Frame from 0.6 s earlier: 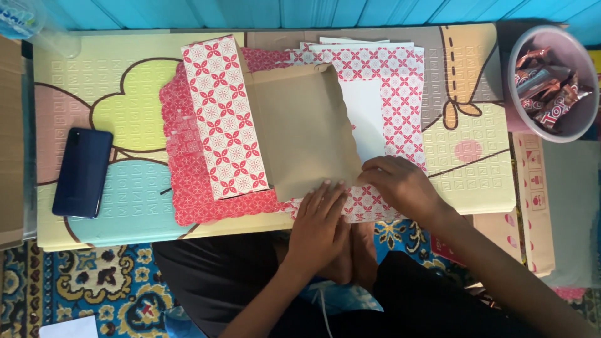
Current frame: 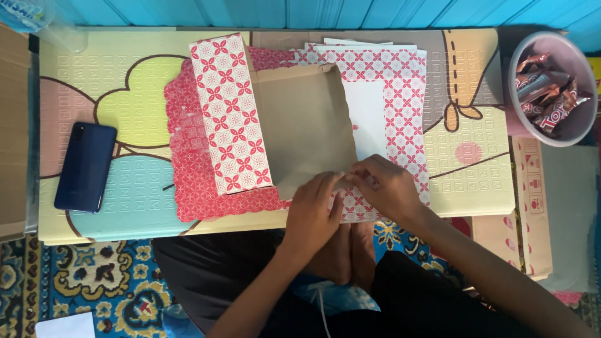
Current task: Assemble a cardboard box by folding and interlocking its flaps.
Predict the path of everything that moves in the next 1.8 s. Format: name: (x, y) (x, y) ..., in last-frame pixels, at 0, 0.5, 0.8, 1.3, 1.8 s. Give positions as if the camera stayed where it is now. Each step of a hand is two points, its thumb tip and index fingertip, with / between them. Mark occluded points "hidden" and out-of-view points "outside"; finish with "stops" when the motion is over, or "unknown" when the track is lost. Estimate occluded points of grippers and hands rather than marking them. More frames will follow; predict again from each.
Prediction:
left hand: (343, 194)/(343, 174) (344, 173)/(347, 171) stops
right hand: (351, 176)/(353, 170) (359, 188)/(363, 168) (350, 187)/(346, 184) (349, 182)/(343, 186) (348, 178)/(345, 188)

